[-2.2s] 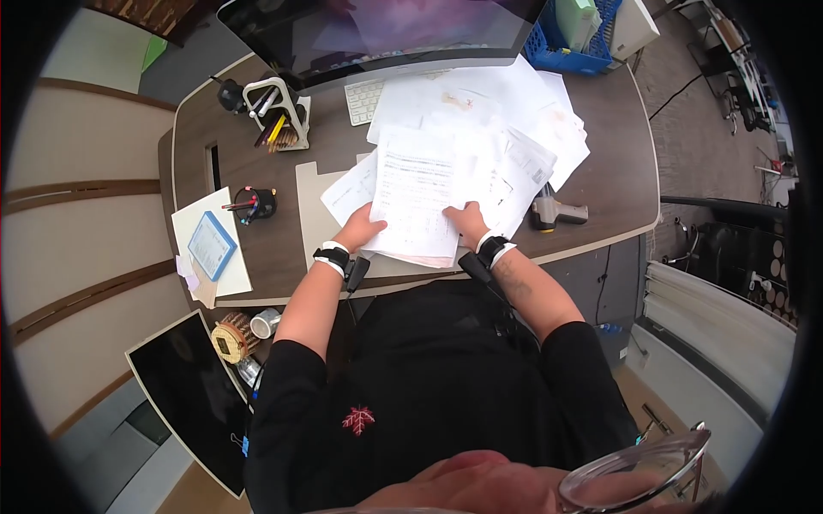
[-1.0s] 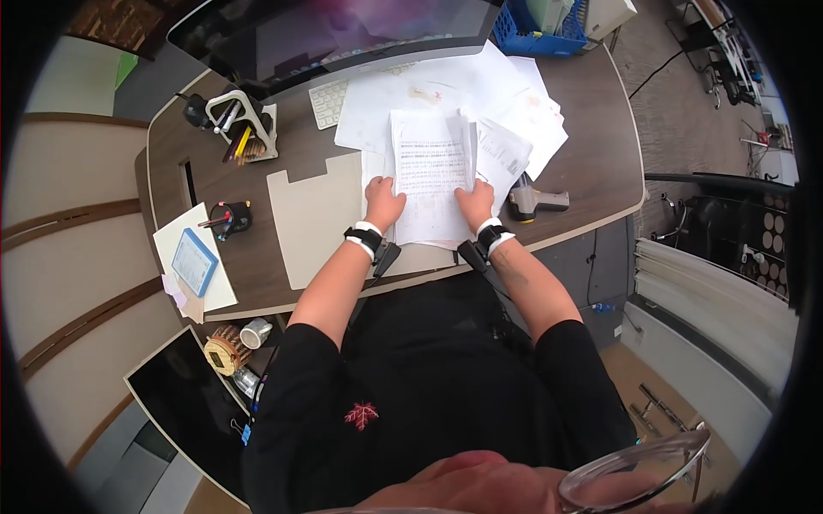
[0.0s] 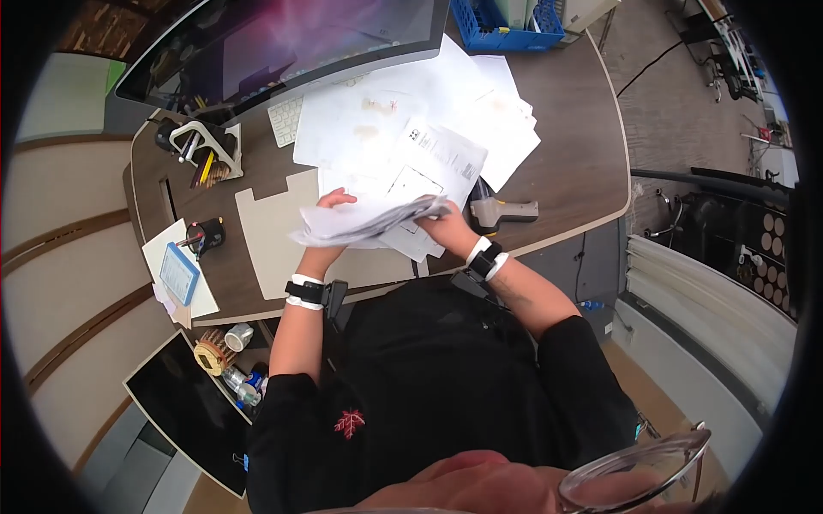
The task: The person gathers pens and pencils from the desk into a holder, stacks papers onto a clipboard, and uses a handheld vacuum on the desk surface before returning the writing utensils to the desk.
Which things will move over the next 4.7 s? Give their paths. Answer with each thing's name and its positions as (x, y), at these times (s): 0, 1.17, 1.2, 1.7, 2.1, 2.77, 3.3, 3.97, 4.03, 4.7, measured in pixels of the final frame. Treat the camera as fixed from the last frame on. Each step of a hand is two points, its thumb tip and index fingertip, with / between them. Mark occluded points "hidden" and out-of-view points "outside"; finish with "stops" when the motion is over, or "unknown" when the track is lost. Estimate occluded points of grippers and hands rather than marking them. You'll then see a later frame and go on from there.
stack of white papers: (370, 221) (365, 185) (362, 181) (347, 152) (347, 177) (356, 189) (349, 242) (352, 220) (351, 219) (344, 235)
loose white paper sheets: (486, 100) (486, 100) (486, 100) (486, 100) (486, 100) (486, 100) (486, 100) (453, 104) (450, 100) (382, 187)
left hand: (359, 221)/(350, 195) (347, 197)/(345, 181) (345, 196)/(344, 181) (345, 171)/(342, 164) (326, 195)/(300, 179) (334, 194)/(327, 182) (316, 232)/(317, 217) (334, 234)/(331, 223) (333, 233)/(330, 222) (298, 226)/(320, 217)
right hand: (415, 222)/(410, 212) (411, 181)/(412, 168) (407, 175)/(406, 165) (375, 118)/(379, 108) (391, 181)/(387, 155) (383, 196)/(388, 181) (386, 224)/(383, 216) (436, 121)/(432, 120) (440, 122)/(436, 120) (396, 242)/(395, 234)

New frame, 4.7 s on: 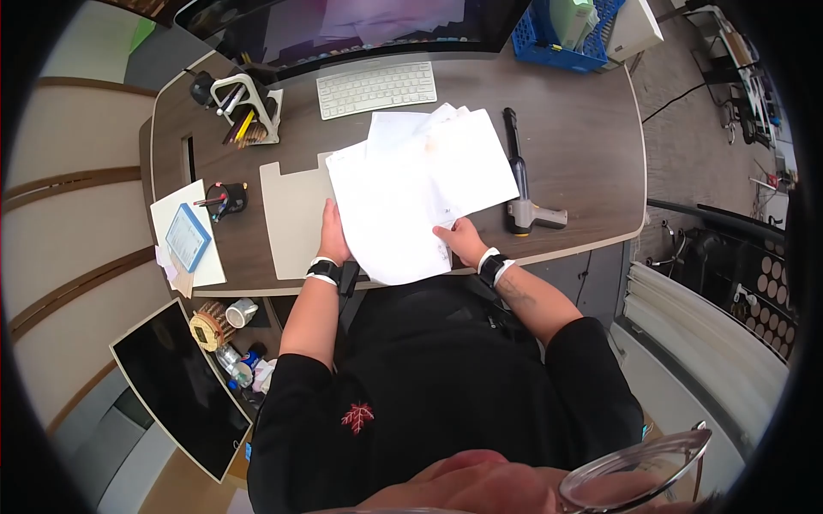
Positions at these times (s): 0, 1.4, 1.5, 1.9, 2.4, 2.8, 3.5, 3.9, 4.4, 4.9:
stack of white papers: (383, 216) (355, 195) (363, 196) (394, 199) (390, 202) (400, 201) (390, 202) (400, 232) (401, 213) (404, 219)
loose white paper sheets: (431, 173) (429, 183) (370, 203) hidden hidden hidden hidden hidden hidden hidden
left hand: (337, 200)/(360, 195) (354, 208)/(353, 203) (349, 204)/(354, 199) (347, 210)/(352, 202) (364, 205)/(360, 197) (384, 233)/(381, 217) (363, 219)/(355, 204) (377, 238)/(366, 217) (368, 201)/(353, 183) (392, 153)/(394, 147)
right hand: (434, 231)/(432, 223) (457, 181)/(438, 170) (446, 187)/(428, 175) (438, 206)/(436, 203) (428, 199)/(433, 184) (449, 196)/(448, 159) (433, 211)/(430, 195) (428, 218)/(426, 214) (427, 183)/(433, 177) (426, 184)/(433, 177)

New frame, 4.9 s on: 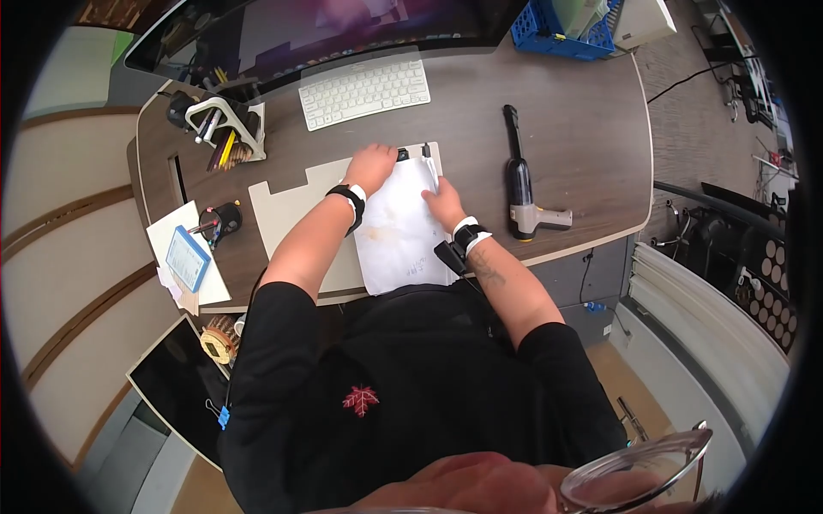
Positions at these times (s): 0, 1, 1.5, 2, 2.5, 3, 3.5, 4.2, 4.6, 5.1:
stack of white papers: (403, 229) (375, 238) (382, 229) (372, 233) (296, 298) (256, 243) (246, 220) (323, 344) (336, 415) (336, 415)
gray clipboard folder: (293, 212) (293, 212) (293, 212) (293, 212) (293, 212) (293, 212) (293, 212) (293, 212) (293, 212) (320, 252)
left hand: (385, 163)/(388, 156) (381, 161)/(386, 161) (381, 165)/(388, 160) (376, 171)/(379, 166) (355, 179)/(352, 162) (358, 180)/(351, 167) (354, 173)/(350, 162) (350, 240)/(341, 227) (327, 259)/(306, 252) (284, 311)/(283, 310)
right hand: (424, 192)/(431, 182) (417, 183)/(425, 175) (415, 183)/(423, 177) (413, 182)/(421, 176) (417, 185)/(428, 173) (371, 165)/(371, 166) (377, 165)/(372, 160) (437, 218)/(439, 219) (435, 226)/(439, 222) (439, 230)/(444, 219)

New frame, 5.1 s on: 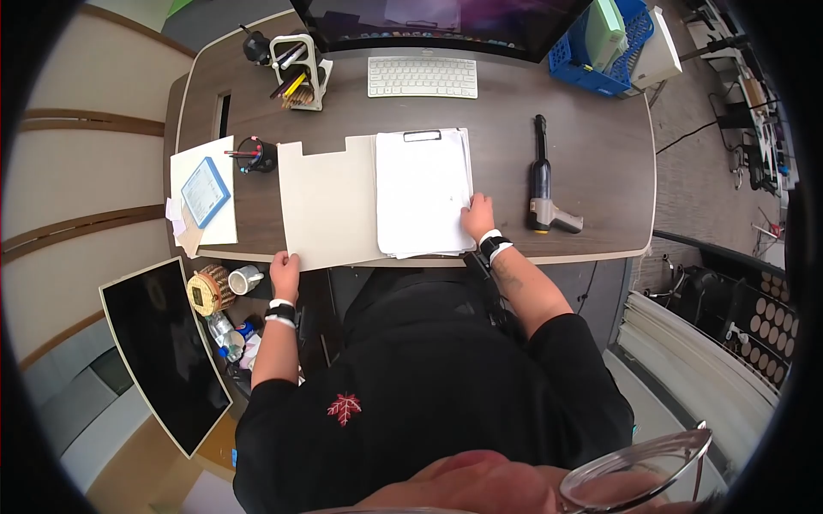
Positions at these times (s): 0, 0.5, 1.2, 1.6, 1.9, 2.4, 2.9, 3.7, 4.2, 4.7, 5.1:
gray clipboard folder: (354, 199) (421, 193) (432, 193) stops
handheld vacuum: (540, 186) (540, 186) (540, 186) (541, 180) (538, 182) (538, 186) (453, 137) (355, 34) (453, 34) (535, 50) (575, 66)
left hand: (295, 258)/(294, 257) (405, 223)/(393, 194) (407, 215)/(386, 184) (378, 232)/(373, 219) (346, 263)/(347, 259) (359, 273)/(359, 267) (407, 193)/(410, 185) (368, 48)/(370, 46) (502, 63)/(483, 57) (594, 93)/(565, 76) (628, 125)/(599, 90)
right hand: (465, 209)/(471, 200) (492, 191)/(485, 193) (465, 207)/(480, 201) (533, 203)/(548, 195) (529, 222)/(552, 201) (551, 233)/(554, 212) (495, 193)/(494, 170) (412, 64)/(405, 45) (517, 88)/(520, 68) (590, 109)/(594, 95) (605, 126)/(617, 109)

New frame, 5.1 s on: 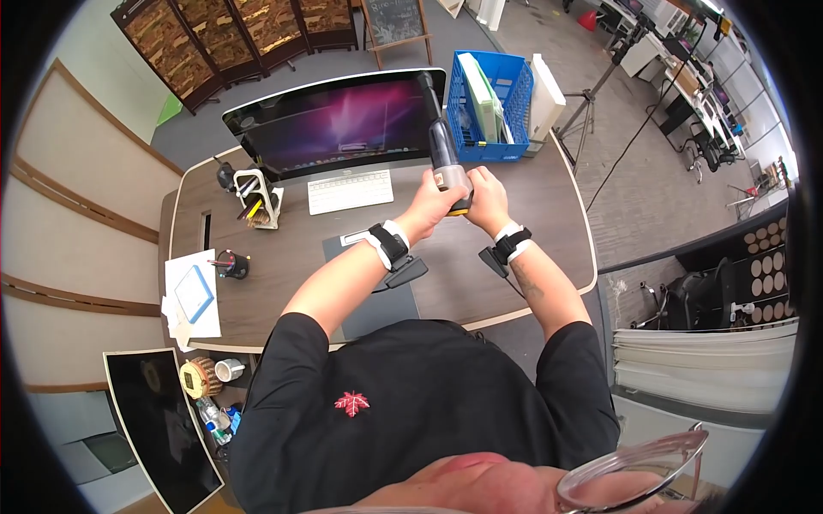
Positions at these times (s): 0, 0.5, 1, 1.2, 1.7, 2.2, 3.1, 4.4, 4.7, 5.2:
handheld vacuum: (444, 154) (449, 174) (442, 204) (439, 208) (352, 231) (253, 174) (291, 220) (396, 216) (419, 214) (438, 208)
left hand: (466, 190)/(446, 171) (469, 211)/(442, 187) (455, 231)/(442, 220) (453, 231)/(443, 225) (366, 253)/(360, 246) (263, 209)/(247, 196) (290, 234)/(290, 231) (397, 231)/(389, 223) (421, 230)/(410, 221) (437, 221)/(427, 214)
right hand: (462, 197)/(468, 179) (442, 217)/(449, 197) (434, 240)/(440, 225) (431, 246)/(438, 231) (358, 277)/(364, 253) (268, 222)/(268, 198) (304, 247)/(305, 230) (421, 244)/(419, 232) (442, 243)/(441, 232) (447, 243)/(454, 231)

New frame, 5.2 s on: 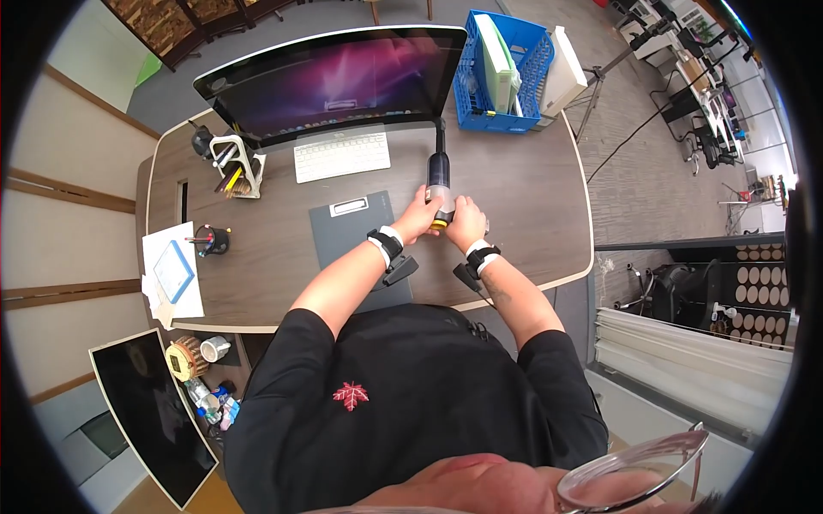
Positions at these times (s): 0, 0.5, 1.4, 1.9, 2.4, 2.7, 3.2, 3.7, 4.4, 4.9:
handheld vacuum: (440, 179) (347, 195) (339, 178) (394, 173) (315, 196) (309, 194) (379, 183) (329, 192) (348, 196) (389, 190)
left hand: (443, 197)/(429, 186) (352, 205)/(342, 203) (342, 181)/(336, 185) (398, 179)/(391, 181) (323, 204)/(313, 206) (314, 200)/(307, 205) (382, 190)/(373, 191) (334, 200)/(328, 203) (355, 202)/(347, 206) (396, 198)/(385, 199)
right hand: (449, 220)/(458, 207) (366, 229)/(372, 217) (352, 214)/(362, 203) (397, 209)/(406, 202) (330, 234)/(340, 221) (322, 233)/(333, 221) (376, 221)/(389, 213) (338, 231)/(348, 220) (352, 233)/(362, 223) (388, 230)/(399, 222)

